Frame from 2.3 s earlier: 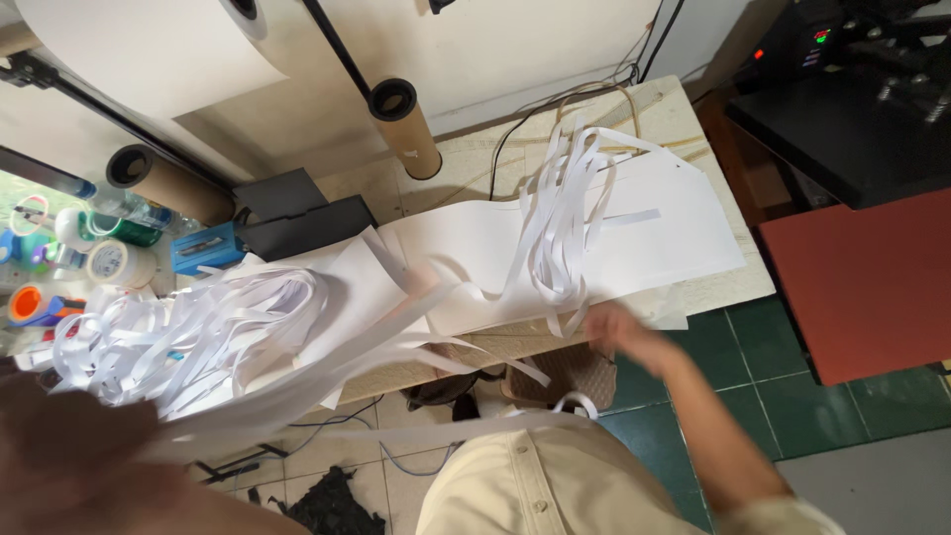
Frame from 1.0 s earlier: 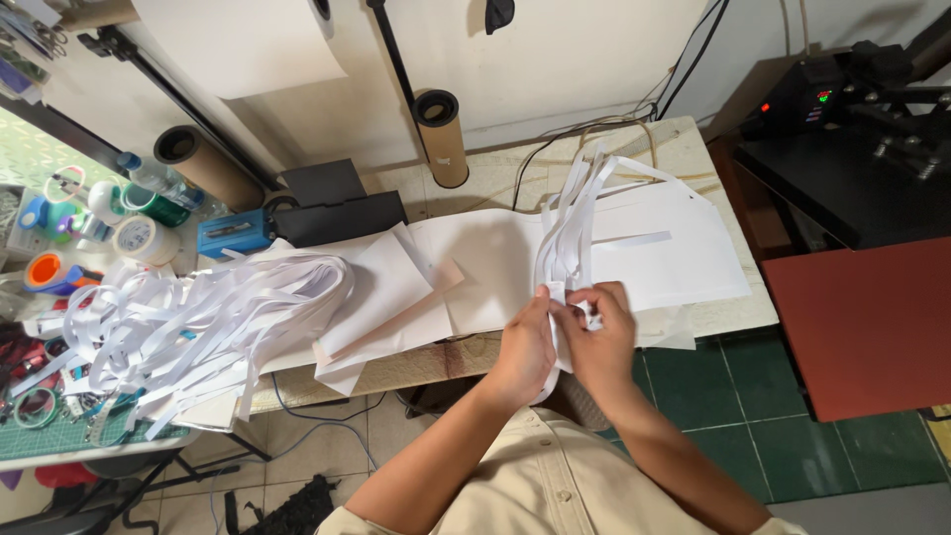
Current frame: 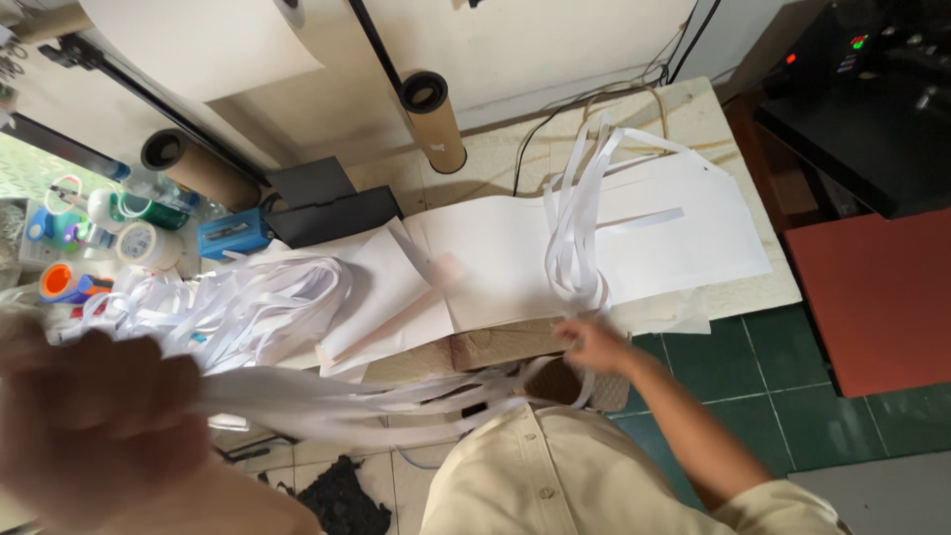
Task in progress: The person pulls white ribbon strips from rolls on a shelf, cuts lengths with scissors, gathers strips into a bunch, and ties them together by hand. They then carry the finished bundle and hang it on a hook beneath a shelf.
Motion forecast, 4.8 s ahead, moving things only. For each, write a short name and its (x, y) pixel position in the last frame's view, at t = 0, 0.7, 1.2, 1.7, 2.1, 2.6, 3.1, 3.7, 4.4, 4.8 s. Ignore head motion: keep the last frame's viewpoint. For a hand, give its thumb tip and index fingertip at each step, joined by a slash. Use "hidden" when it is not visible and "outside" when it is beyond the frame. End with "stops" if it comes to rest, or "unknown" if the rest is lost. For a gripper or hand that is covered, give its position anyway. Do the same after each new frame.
bunch of white ribbon strips: (297, 398) (534, 339) (528, 296) (597, 368) (581, 365) (592, 381) (523, 318) (522, 319) (511, 348) (569, 350)
white ribbon strip: hidden (596, 274) (575, 344) (623, 298) (540, 351) (608, 313) (540, 307) hidden hidden hidden
white ribbon strip: hidden hidden hidden hidden hidden hidden hidden hidden (621, 293) (590, 363)
left hand: (24, 370)/(56, 377) (524, 294)/(553, 313) (510, 216)/(528, 224) (600, 381)/(599, 387) (579, 372)/(586, 379) (592, 404)/(591, 407) (514, 302)/(531, 297) (517, 300)/(530, 293) (520, 332)/(532, 329) (582, 317)/(586, 328)
right hand: (567, 355)/(556, 332) (594, 283)/(590, 281) (604, 396)/(599, 395) (622, 246)/(597, 243) (614, 282)/(577, 318) (618, 258)/(599, 249) (564, 323)/(553, 326) (541, 342)/(534, 337) (610, 306)/(616, 315) (601, 369)/(589, 378)

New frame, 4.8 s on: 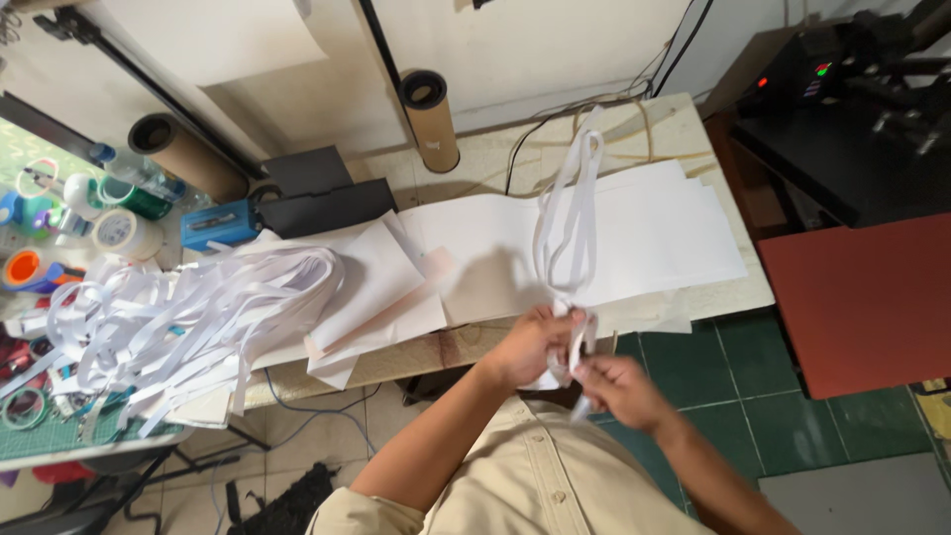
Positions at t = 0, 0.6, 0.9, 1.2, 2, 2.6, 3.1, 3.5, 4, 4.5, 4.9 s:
bunch of white ribbon strips: (562, 342) (554, 351) (540, 308) (532, 287) (479, 331) (537, 304) (556, 368) (506, 377) (515, 307) (511, 316) (491, 326)
white ribbon strip: (580, 357) (604, 339) hidden hidden hidden hidden hidden hidden hidden hidden hidden
white ribbon strip: hidden hidden hidden hidden (572, 261) (553, 326) (625, 310) (644, 291) (537, 317) hidden hidden
left hand: (574, 309)/(578, 321) (568, 344)/(571, 339) (529, 285)/(547, 276) (522, 289)/(542, 277) (474, 297)/(486, 288) (540, 255)/(553, 252) (561, 389)/(559, 391) (516, 376)/(511, 373) (526, 291)/(536, 282) (501, 276)/(523, 289) (481, 291)/(497, 280)
right hand: (590, 365)/(577, 375) (632, 268)/(618, 258) (553, 298)/(545, 299) (537, 300)/(538, 303) (574, 272)/(575, 275) (574, 368)/(570, 364) (688, 226)/(669, 220) (757, 189)/(743, 196) (536, 322)/(528, 364) (516, 338)/(513, 378) (547, 284)/(554, 276)

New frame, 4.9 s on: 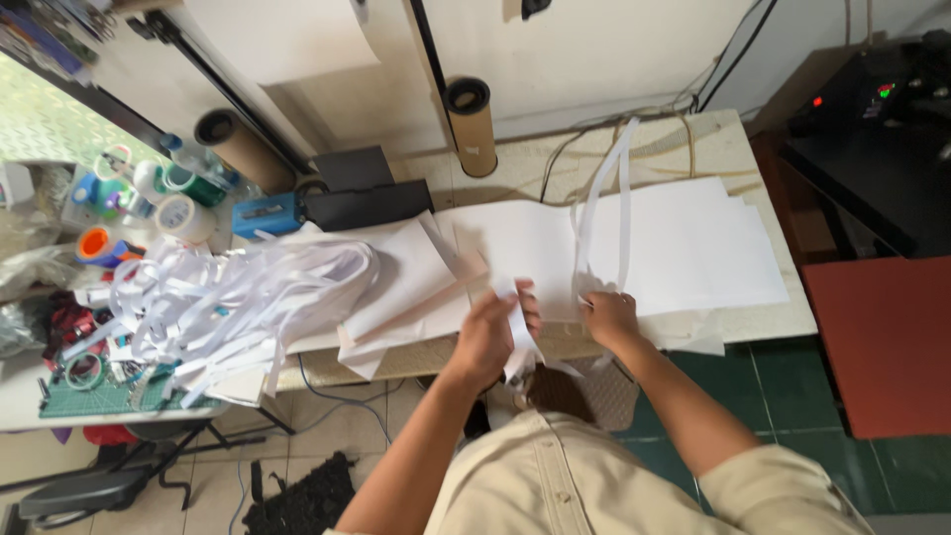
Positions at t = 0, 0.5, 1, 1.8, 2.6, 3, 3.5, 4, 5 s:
bunch of white ribbon strips: (517, 330) (540, 323) (586, 373) (522, 327) (496, 316) (537, 336) (508, 385) (523, 454) (462, 407)
white ribbon strip: (621, 253) (570, 344) (638, 331) (535, 302) hidden hidden hidden hidden hidden
left hand: (510, 295)/(526, 286) (534, 275)/(549, 286) (597, 369)/(597, 389) (511, 292)/(528, 299) (499, 297)/(510, 295) (545, 353)/(553, 338) (518, 359)/(536, 362) (531, 434)/(538, 425) (451, 399)/(454, 405)
right hand: (576, 294)/(584, 287) (591, 382)/(583, 390) (734, 231)/(713, 226) (553, 296)/(561, 291) (527, 353)/(523, 347) (557, 331)/(563, 322) (564, 364)/(567, 355) (543, 439)/(546, 420) (477, 396)/(484, 377)

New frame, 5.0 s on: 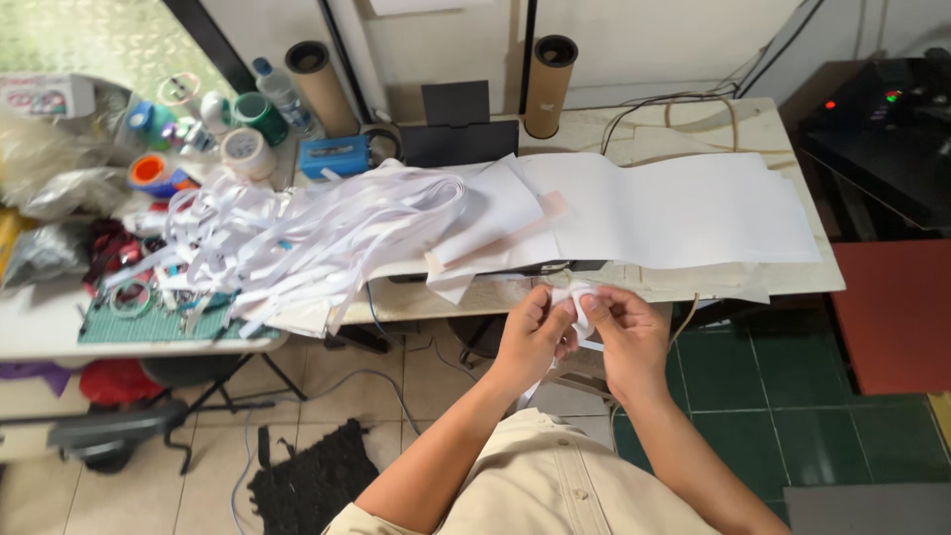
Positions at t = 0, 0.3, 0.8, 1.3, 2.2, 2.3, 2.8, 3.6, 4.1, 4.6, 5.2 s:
bunch of white ribbon strips: (574, 312) (536, 306) (546, 286) (566, 248) (561, 269) (561, 273) (554, 285) (587, 269) (583, 273) (583, 279) (579, 261)
left hand: (568, 301)/(568, 309) (531, 285)/(535, 298) (536, 282)/(544, 290) (565, 262)/(563, 243) (566, 221)/(580, 223) (567, 209)/(581, 211) (556, 238)/(583, 246) (593, 286)/(593, 286) (590, 280)/(591, 283) (539, 244)/(553, 259) (580, 255)/(586, 258)
right hand: (588, 303)/(590, 289) (565, 284)/(558, 281) (576, 269)/(573, 262) (594, 235)/(592, 232) (576, 279)/(576, 270) (571, 277)/(570, 267) (560, 288)/(555, 282) (621, 250)/(605, 236) (615, 248)/(607, 243) (631, 239)/(623, 234) (618, 250)/(606, 238)

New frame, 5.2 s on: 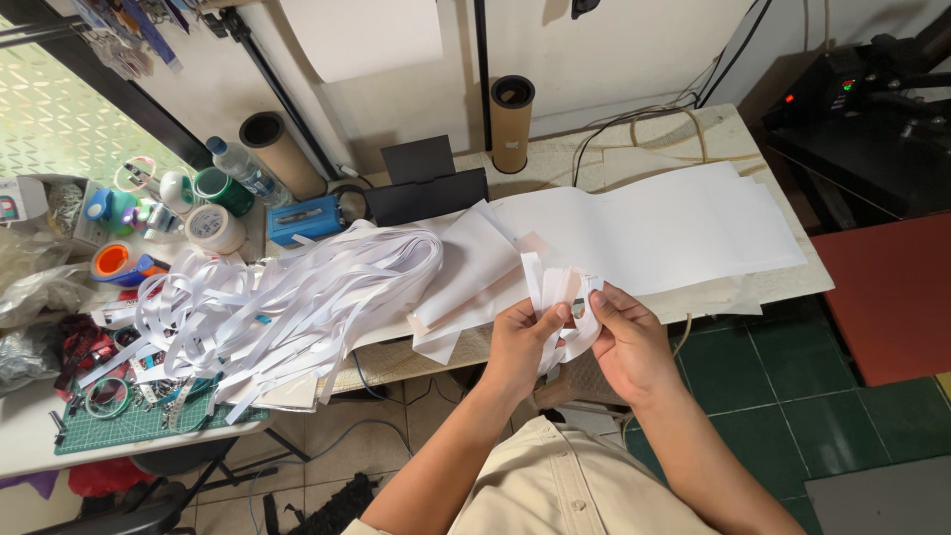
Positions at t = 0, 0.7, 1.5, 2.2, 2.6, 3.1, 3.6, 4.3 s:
bunch of white ribbon strips: (565, 312) (558, 320) (591, 336) (570, 327) (565, 332) (563, 332) (567, 325) (564, 318)
left hand: (565, 307)/(571, 307) (569, 322)/(568, 307) (530, 297)/(536, 295) (554, 303)/(562, 304) (536, 294)/(553, 297) (559, 307)/(567, 308) (559, 302)/(569, 300) (579, 324)/(571, 324)
right hand: (602, 297)/(588, 285) (596, 296)/(579, 290) (637, 290)/(641, 287) (606, 289)/(602, 283) (600, 292)/(596, 286) (583, 296)/(574, 296) (601, 295)/(596, 279) (589, 299)/(580, 274)

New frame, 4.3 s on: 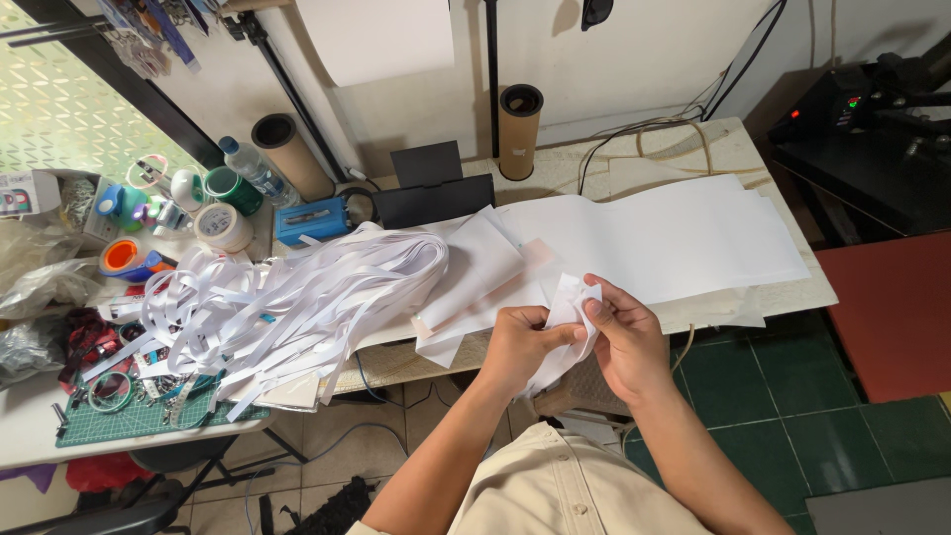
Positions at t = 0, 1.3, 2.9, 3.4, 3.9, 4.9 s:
bunch of white ribbon strips: (568, 324) (578, 332) (637, 322) (608, 317) (569, 321) (751, 393)
white ribbon strip: hidden hidden (133, 251) (40, 215) (371, 240) hidden
left hand: (583, 330)/(574, 330) (566, 309)/(569, 323) (13, 154)/(49, 170) outside (449, 279)/(454, 265) (733, 400)/(730, 389)
right hand: (593, 306)/(585, 281) (619, 294)/(610, 294) (741, 263)/(717, 240) (704, 266)/(685, 241) (639, 270)/(632, 264) (811, 370)/(792, 361)

